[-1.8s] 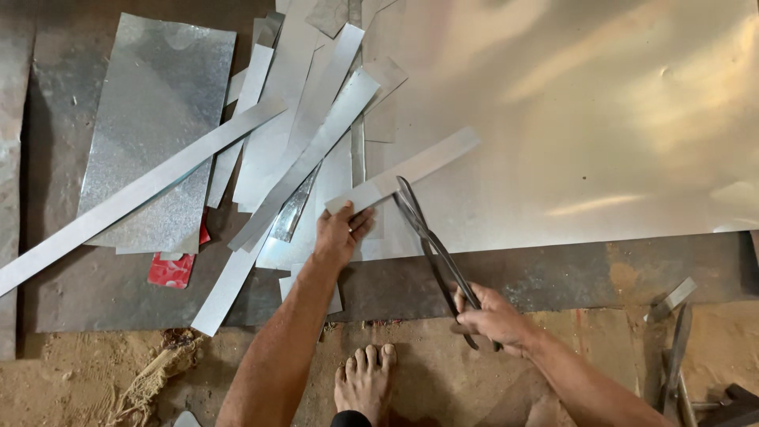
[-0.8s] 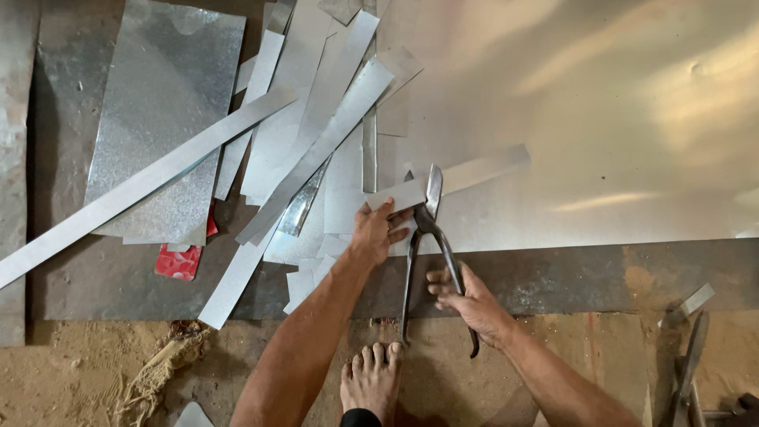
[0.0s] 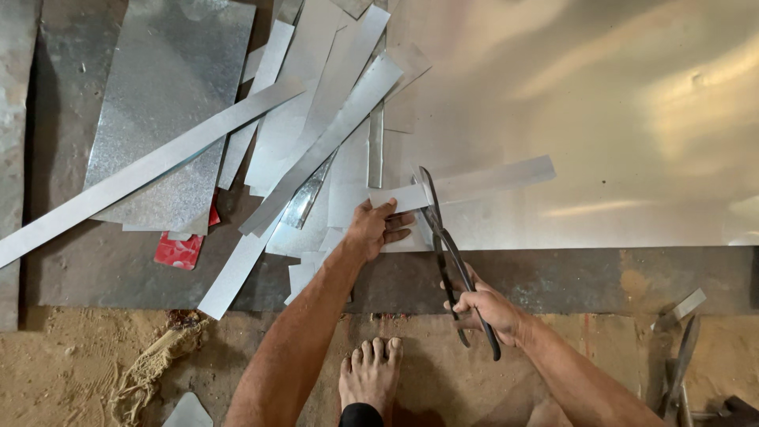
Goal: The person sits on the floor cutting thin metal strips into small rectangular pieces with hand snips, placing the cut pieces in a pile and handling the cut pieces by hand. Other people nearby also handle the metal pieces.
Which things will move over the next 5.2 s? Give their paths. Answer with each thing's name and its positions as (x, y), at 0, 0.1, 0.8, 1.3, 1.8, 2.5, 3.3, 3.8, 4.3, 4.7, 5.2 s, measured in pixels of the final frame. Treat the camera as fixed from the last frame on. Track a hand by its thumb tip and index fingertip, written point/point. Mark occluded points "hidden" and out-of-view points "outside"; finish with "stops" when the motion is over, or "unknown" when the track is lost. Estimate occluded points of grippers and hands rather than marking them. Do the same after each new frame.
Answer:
black metal hand snips: (447, 249) (447, 249) (432, 253) (430, 240) (430, 240) (430, 240) (435, 258) (438, 252) (431, 257) (430, 270) (430, 270)
medium-length metal strip: (463, 186) (466, 183) (480, 177) (473, 175) (422, 259) (408, 261) (384, 168) (417, 193) (436, 188) (436, 188) (453, 198)
small rectangular metal piece: (398, 199) (399, 200) (351, 229) (320, 293) (371, 238) (379, 243) (349, 189) (379, 210) (361, 219) (325, 273) (309, 265)
left hand: (393, 201)/(398, 201) (393, 203)/(398, 202) (342, 231)/(346, 221) (312, 283)/(308, 289) (350, 238)/(341, 218) (360, 241)/(358, 235) (350, 190)/(348, 189) (379, 210)/(382, 207) (355, 223)/(353, 219) (315, 266)/(318, 259) (295, 255)/(294, 242)
right hand: (458, 306)/(446, 265) (455, 308)/(445, 270) (438, 287)/(462, 284) (515, 181)/(510, 159) (445, 275)/(438, 265) (390, 272)/(401, 238) (464, 326)/(469, 327) (462, 325)/(452, 310) (445, 315)/(464, 313) (466, 195)/(443, 168) (466, 222)/(477, 197)

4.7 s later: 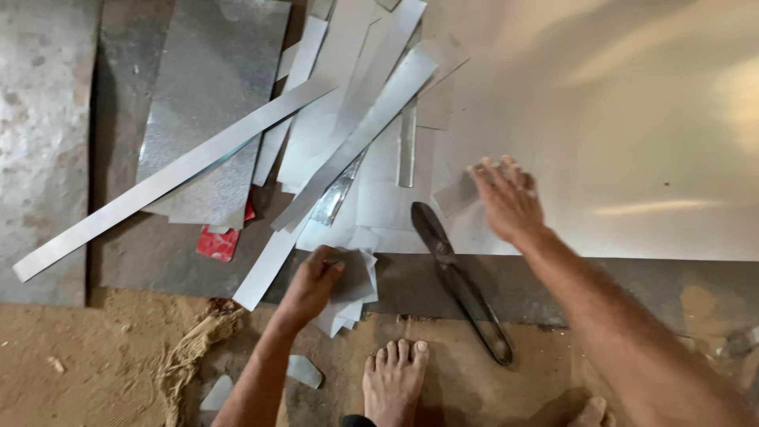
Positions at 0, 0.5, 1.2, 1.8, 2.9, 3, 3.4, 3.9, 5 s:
black metal hand snips: (455, 273) (455, 273) (455, 273) (455, 273) (453, 268) (452, 266) (455, 270) (459, 269) (456, 255)
medium-length metal strip: (464, 191) (485, 199) (429, 257) (417, 249) (402, 212) (402, 213) (403, 219) (354, 256) hidden
long metal strip: (282, 242) (282, 242) (282, 242) (282, 242) (282, 242) (282, 242) (282, 242) (282, 242) (306, 201)
small rectangular metal piece: (351, 273) (336, 264) (407, 245) (408, 243) (394, 215) (395, 215) (398, 220) (353, 252) (305, 309)
left hand: (341, 265)/(345, 258) (322, 255)/(322, 241) (395, 237)/(384, 218) (398, 243)/(392, 235) (386, 221)/(383, 217) (388, 220)/(388, 216) (393, 221)/(393, 217) (348, 253)/(350, 237) (287, 295)/(288, 296)
right hand: (501, 196)/(476, 167) (499, 223)/(513, 197) (442, 271)/(431, 246) (419, 273)/(429, 234) (483, 346)/(485, 339) (481, 344)/(484, 341) (471, 319)/(475, 322) (478, 305)/(501, 318) (296, 258)/(266, 256)

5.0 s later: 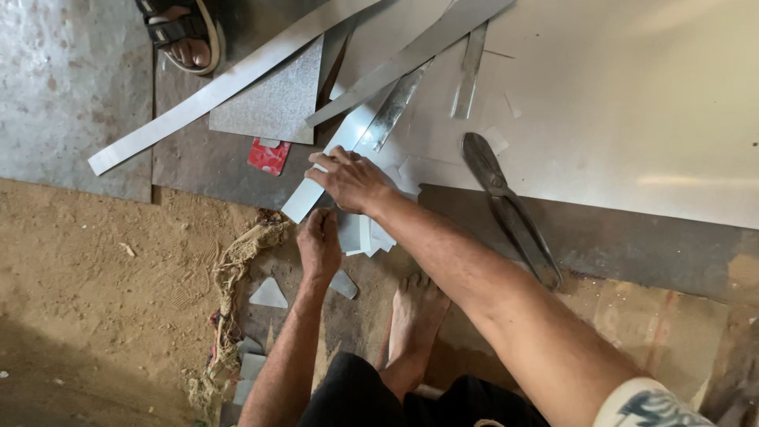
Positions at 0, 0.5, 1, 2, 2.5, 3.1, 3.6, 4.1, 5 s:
black metal hand snips: (505, 203) (505, 203) (505, 203) (505, 203) (505, 203) (509, 198) (609, 200) (590, 190) (607, 175)
long metal strip: (356, 125) (357, 133) (331, 142) outside (689, 157) (576, 94) (586, 79) (615, 98) (629, 96)
small rectangular metal piece: (347, 230) (330, 269) (332, 252) (700, 202) (496, 146) (445, 132) (468, 118) (496, 133) (453, 144)
left hand: (332, 214)/(332, 216) (314, 255)/(315, 266) (320, 246)/(322, 242) (690, 278)/(663, 234) (483, 151)/(470, 140) (443, 132)/(442, 126) (466, 116)/(463, 114) (493, 136)/(492, 135) (449, 148)/(445, 143)
right hand: (341, 181)/(313, 175) (325, 185)/(314, 184) (220, 226)/(223, 220) outside (519, 174)/(510, 133) (511, 246)/(533, 221) (595, 256)/(590, 255) (557, 252)/(548, 228) (527, 235)/(556, 228)

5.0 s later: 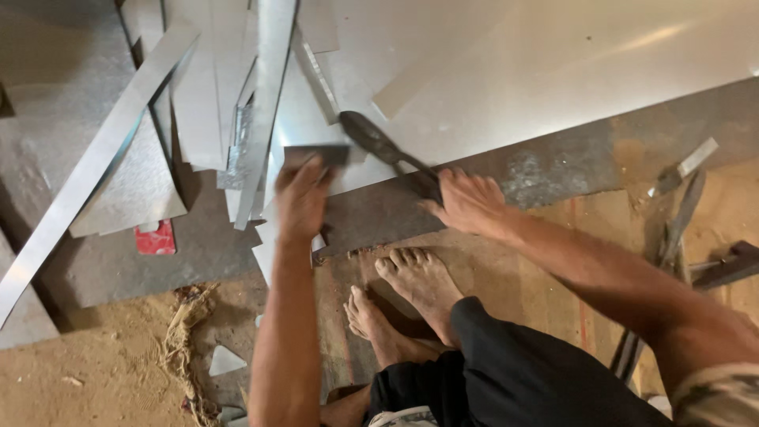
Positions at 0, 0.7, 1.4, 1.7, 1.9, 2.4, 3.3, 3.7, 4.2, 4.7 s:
black metal hand snips: (406, 164) (391, 212) (391, 212) (391, 212) (391, 212) (391, 212) (402, 186) (407, 183) (410, 190) (410, 190)
long metal strip: (457, 42) (488, 31) (463, 162) (460, 180) (438, 186) (429, 79) (416, 78) (424, 81) (464, 56) (478, 73)
small rectangular metal piece: (317, 155) (299, 241) (312, 193) (311, 172) (298, 171) (310, 142) (343, 156) (345, 153) (285, 230) (302, 234)
left hand: (313, 162)/(310, 157) (284, 222)/(287, 221) (283, 194)/(277, 185) (291, 179)/(274, 170) (285, 178)/(275, 171) (302, 150)/(306, 144) (337, 168)/(336, 164) (339, 164)/(339, 160) (276, 219)/(275, 221) (281, 223)/(277, 218)
right hand: (428, 204)/(453, 185) (414, 117)/(395, 89) (306, 161)/(319, 129) (311, 167)/(304, 148) (313, 195)/(306, 154) (382, 185)/(392, 145) (458, 248)/(460, 245) (440, 230)/(453, 239) (410, 132)/(389, 109) (373, 129)/(367, 124)

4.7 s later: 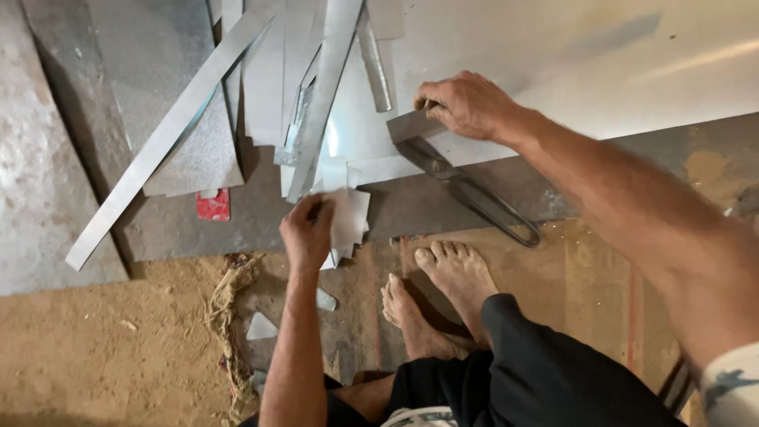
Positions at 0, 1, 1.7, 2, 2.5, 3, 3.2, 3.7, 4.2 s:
black metal hand snips: (460, 185) (460, 185) (463, 189) (461, 195) (453, 183) (449, 197) (452, 209) stops
long metal strip: (546, 65) (546, 73) (465, 65) (469, 73) (482, 80) (503, 76) (503, 76) (492, 128) (475, 200)
small rectangular metal piece: (346, 216) (388, 115) (369, 133) (381, 144) (396, 154) (358, 180) (343, 219) (324, 217) (328, 215)
left hand: (328, 202)/(325, 198) (384, 116)/(387, 117) (360, 137)/(362, 136) (374, 147)/(373, 144) (390, 159)/(388, 153) (356, 191)/(347, 178) (322, 213)/(322, 207) (298, 203)/(302, 202) (338, 228)/(307, 199)
right hand: (429, 117)/(422, 112) (444, 174)/(451, 136) (509, 250)/(509, 239) (510, 263)/(498, 248) (490, 245)/(490, 232) (484, 239)/(507, 227) (497, 135)/(459, 108) (484, 132)/(482, 124) (453, 191)/(450, 162)

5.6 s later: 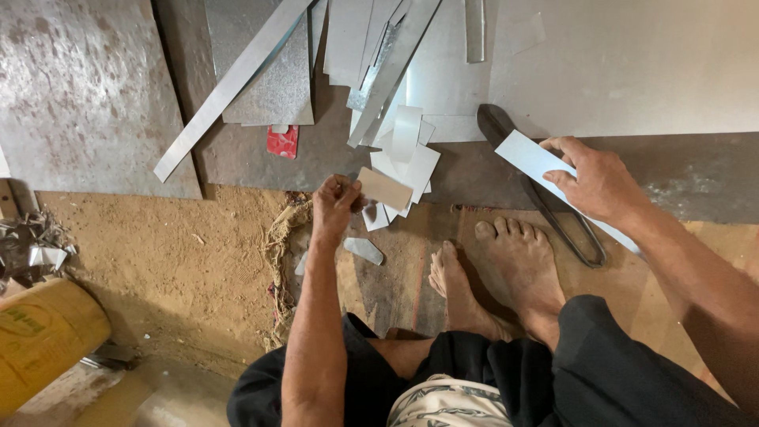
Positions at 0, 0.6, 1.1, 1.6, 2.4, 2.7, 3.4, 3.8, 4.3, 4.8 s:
black metal hand snips: (537, 187) (537, 187) (537, 187) (537, 187) (550, 179) (541, 178) (555, 171) (552, 177) stops
long metal strip: (566, 187) (550, 182) (616, 217) (638, 195) (522, 52) (533, 69) (599, 63) (610, 62) (613, 63) (643, 77)
small rectangular metal piece: (384, 189) (417, 193) (491, 162) (505, 161) (445, 115) (453, 122) (503, 118) (502, 117) (439, 138) (376, 159)
left hand: (357, 182)/(357, 187) (380, 176)/(382, 174) (467, 158)/(468, 156) (505, 162)/(510, 157) (440, 122)/(438, 117) (446, 128)/(445, 120) (484, 131)/(484, 122) (463, 135)/(479, 131) (445, 94)/(433, 85) (377, 173)/(357, 145)
right hand: (545, 175)/(545, 144) (537, 169)/(520, 142) (514, 195)/(518, 149) (527, 186)/(527, 141) (589, 260)/(602, 270) (573, 262)/(595, 267) (570, 251)/(586, 264) (570, 241)/(580, 229) (567, 157)/(587, 123) (602, 88)/(624, 49)

